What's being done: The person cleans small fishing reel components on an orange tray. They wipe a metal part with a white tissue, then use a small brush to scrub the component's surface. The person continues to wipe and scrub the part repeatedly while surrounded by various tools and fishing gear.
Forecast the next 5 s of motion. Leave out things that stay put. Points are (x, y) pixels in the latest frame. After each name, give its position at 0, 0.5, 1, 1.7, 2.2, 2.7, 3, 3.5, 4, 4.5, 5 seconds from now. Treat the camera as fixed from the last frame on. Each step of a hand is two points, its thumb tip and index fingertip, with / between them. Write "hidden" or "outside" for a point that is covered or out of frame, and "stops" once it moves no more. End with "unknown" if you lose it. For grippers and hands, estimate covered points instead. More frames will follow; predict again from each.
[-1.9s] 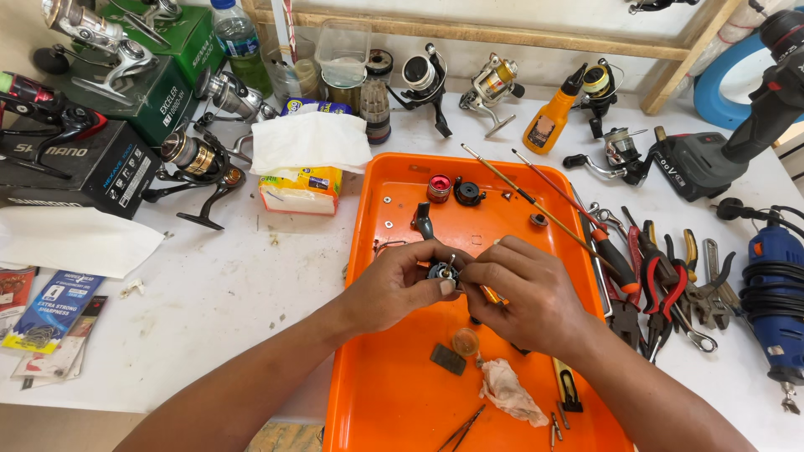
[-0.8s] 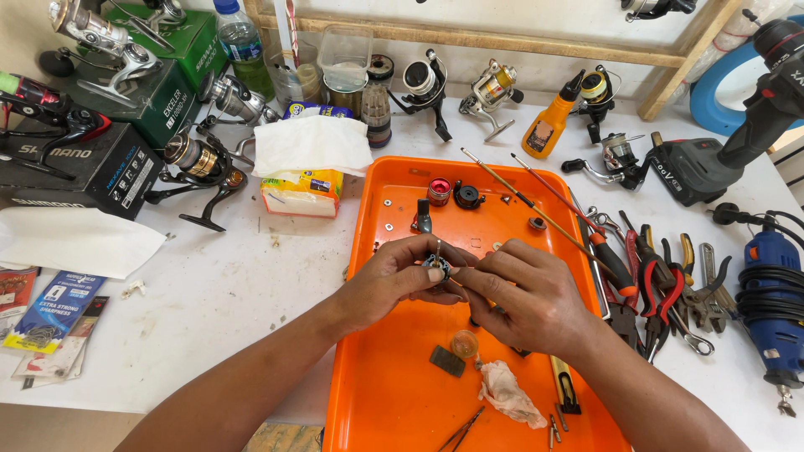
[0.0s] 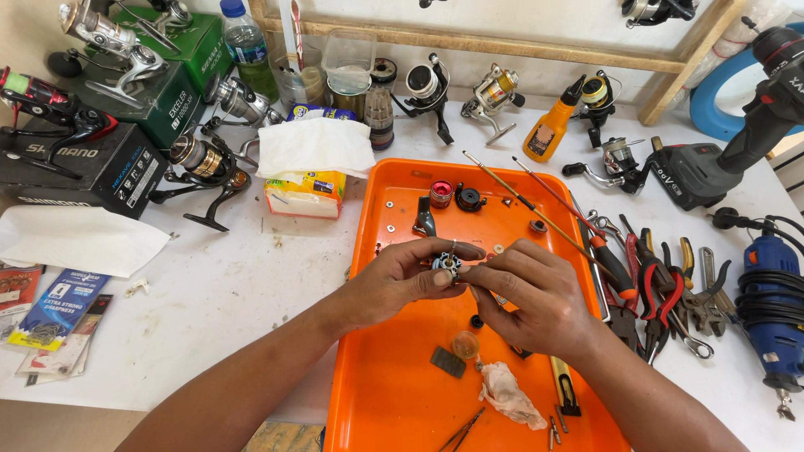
black fishing reel body: (446, 266) (447, 272) (445, 281) (443, 282) (441, 282) (437, 280) (434, 281) (429, 269) (414, 252) (422, 265) (420, 322)
small metal reel part: hidden hidden hidden hidden hidden hidden hidden (479, 267) (479, 267) (479, 269) (498, 284)
left hand: (452, 272)/(476, 249) (453, 283)/(472, 262) (450, 282)/(466, 263) (451, 286)/(466, 270) (449, 287)/(465, 269) (456, 307)/(464, 268) (447, 306)/(462, 274) (443, 295)/(452, 257) (412, 229)/(419, 225) (429, 261)/(438, 254) (410, 330)/(422, 342)
right hand: (472, 278)/(460, 276) (485, 262)/(484, 249) (473, 281)/(466, 275) (461, 288)/(466, 285) (463, 288)/(464, 287) (461, 291)/(468, 288) (457, 291)/(461, 287) (482, 280)/(489, 249) (492, 261)/(488, 251) (492, 274)/(486, 262) (485, 275)/(486, 269)

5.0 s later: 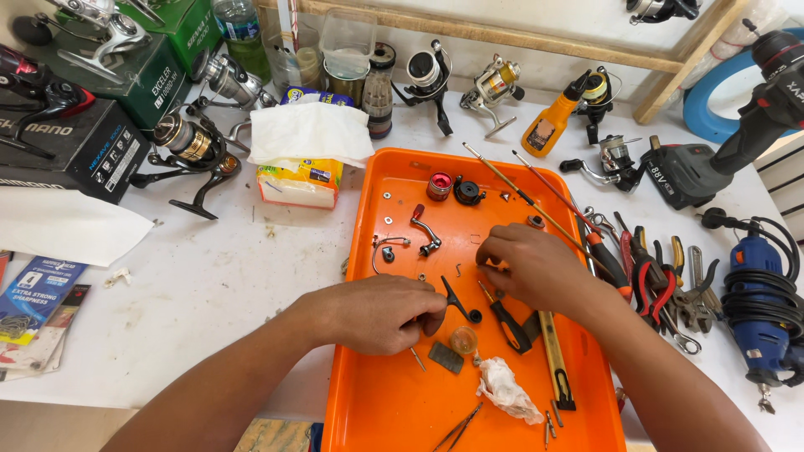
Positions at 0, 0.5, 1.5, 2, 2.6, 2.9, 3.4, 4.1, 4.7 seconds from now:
black fishing reel body: (421, 316) (421, 326) (402, 337) stops
crumpled white tissue: (505, 389) (505, 389) (488, 267) (490, 280) (474, 255) (465, 252) (470, 262) (479, 276) (483, 280)
small metal reel part: (502, 280) (529, 301) (510, 266) (502, 278) hidden hidden hidden hidden hidden
left hand: (411, 325)/(424, 337) (419, 336)/(427, 337) (483, 262)/(482, 259) (484, 282)/(502, 274) (476, 253)/(459, 277) (467, 246)/(456, 273) (476, 250)/(459, 275) (483, 291)/(470, 289) (482, 278)/(481, 286)
right hand: (485, 269)/(486, 263) (530, 302)/(523, 295) (509, 272)/(511, 264) (503, 283)/(505, 271) (526, 261)/(521, 244) (526, 255)/(517, 241) (511, 269)/(505, 242) (496, 290)/(504, 268) (500, 289)/(492, 281)

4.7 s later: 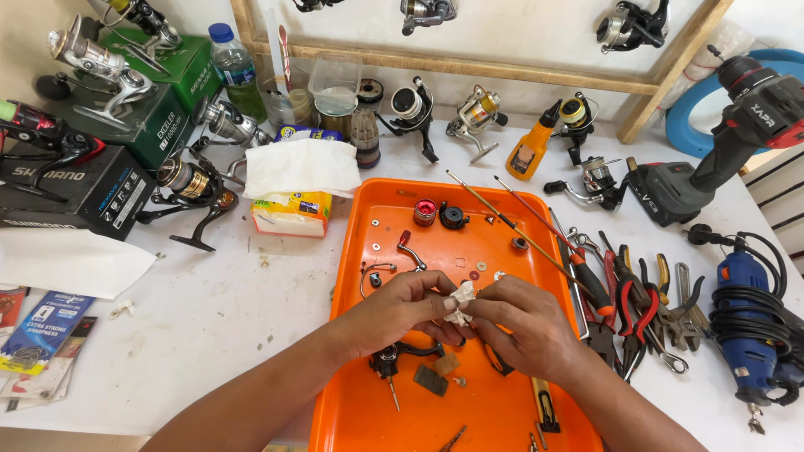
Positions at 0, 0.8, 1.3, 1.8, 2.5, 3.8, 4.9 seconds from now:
crumpled white tissue: (460, 305) (453, 292) (452, 297) (454, 308) (450, 320) (501, 390) (529, 433)
small metal reel part: hidden hidden (471, 305) (461, 305) (475, 299) hidden (459, 320)
left hand: (458, 304)/(458, 311) (454, 298)/(453, 293) (452, 292)/(454, 287) (457, 303)/(453, 297) (447, 300)/(463, 289) (441, 281)/(445, 309) (457, 322)/(459, 312)
right hand: (475, 314)/(465, 307) (471, 313)/(465, 310) (479, 313)/(476, 302) (464, 310)/(465, 300) (476, 303)/(480, 297) (495, 377)/(508, 374) (443, 404)/(451, 401)

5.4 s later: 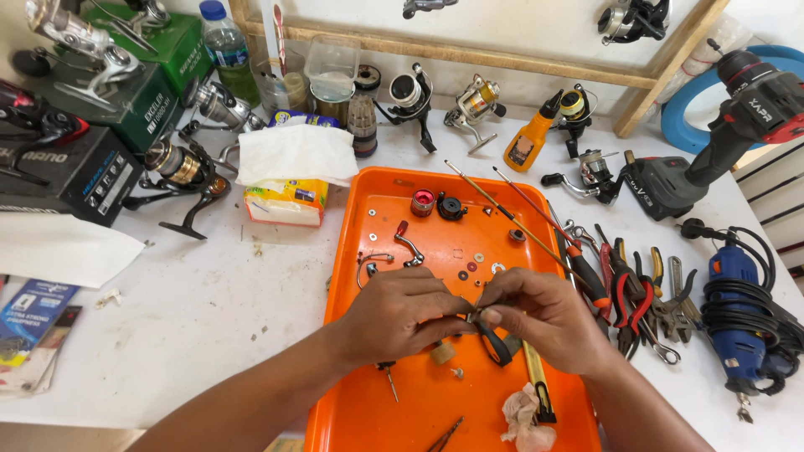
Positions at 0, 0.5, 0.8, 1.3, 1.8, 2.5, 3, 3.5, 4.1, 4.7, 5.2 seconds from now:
small dark sandpaper piece: (479, 314) (474, 320) (474, 315) (471, 319) (470, 324) (467, 326) (476, 321) (477, 321) (477, 317) (472, 303) (475, 308)
left hand: (470, 327)/(467, 312) (472, 331)/(466, 318) (472, 330)/(466, 319) (472, 336)/(462, 325) (472, 338)/(462, 329) (469, 332)/(451, 332) (473, 340)/(469, 328) (473, 329)/(471, 320) (473, 326)/(474, 317) (461, 303)/(467, 293) (472, 315)/(470, 305)
right hand: (488, 314)/(485, 309) (472, 323)/(480, 314) (473, 320)/(481, 307) (473, 326)/(469, 303) (471, 332)/(469, 312) (468, 332)/(464, 311) (478, 325)/(474, 308) (479, 331)/(481, 322) (478, 325)/(479, 307) (473, 310)/(465, 307) (474, 311)/(480, 309)

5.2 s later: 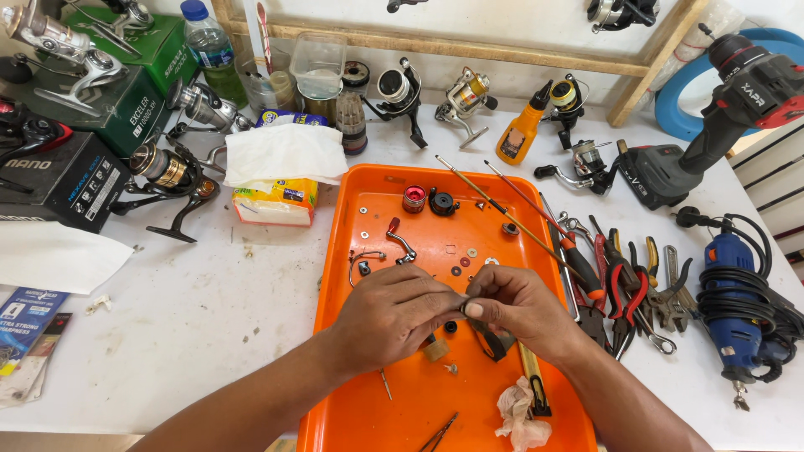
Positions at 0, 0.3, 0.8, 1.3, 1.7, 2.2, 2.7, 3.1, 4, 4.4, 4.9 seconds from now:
small metal reel part: (462, 309) (462, 309) (463, 316) (464, 322) (465, 328) (466, 325) (466, 322) (462, 317) hidden hidden (467, 322)
small dark sandpaper piece: (467, 304) (466, 306) (467, 315) (467, 322) (468, 319) (468, 319) (470, 317) (476, 308) (466, 320) (467, 318) (472, 314)
left hand: (463, 311)/(460, 301) (460, 314)/(459, 305) (461, 323)/(467, 315) (462, 325)/(465, 319) (463, 324)/(467, 316) (463, 326)/(466, 319) (462, 324)/(467, 315) (459, 321)/(460, 309) (466, 329)/(462, 321) (467, 332)/(463, 324) (466, 326)/(467, 316)
right hand: (467, 306)/(473, 305) (467, 307)/(464, 308) (467, 318)/(468, 316) (470, 327)/(473, 320) (472, 319)/(471, 317) (469, 325)/(474, 318) (472, 320)/(471, 314) (480, 307)/(482, 311) (469, 323)/(474, 303) (468, 327)/(470, 307) (477, 314)/(485, 305)

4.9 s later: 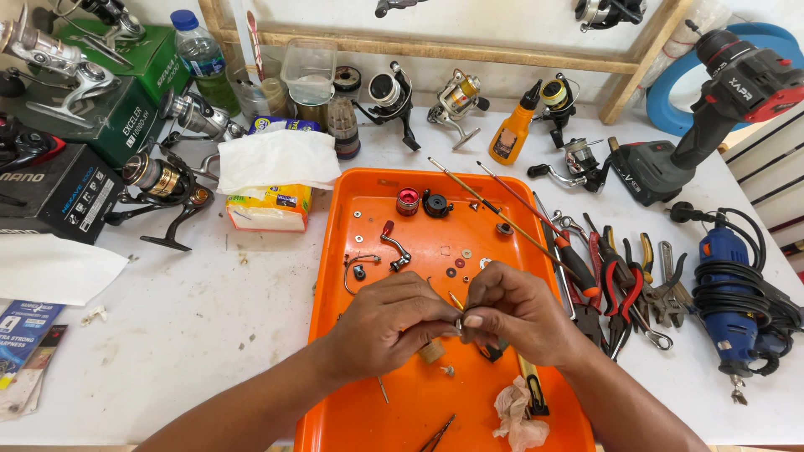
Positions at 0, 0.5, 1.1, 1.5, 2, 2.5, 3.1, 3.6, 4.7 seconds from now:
small metal reel part: (459, 324) (458, 310) (454, 307) (452, 304) hidden hidden (456, 329) hidden (458, 325)
left hand: (457, 328)/(458, 318) (454, 316)/(457, 301) (453, 309)/(457, 298) (448, 302)/(453, 298) (452, 312)/(455, 313) (453, 318)/(455, 316) (455, 322)/(458, 322) (455, 322)/(458, 324) (455, 320)/(456, 317)
right hand: (469, 316)/(478, 306) (464, 306)/(469, 302) (464, 304)/(456, 305) (470, 310)/(470, 298) (463, 318)/(466, 302) (465, 321)/(466, 304) (465, 325)/(466, 312) (458, 331)/(465, 310) (468, 317)/(472, 306)

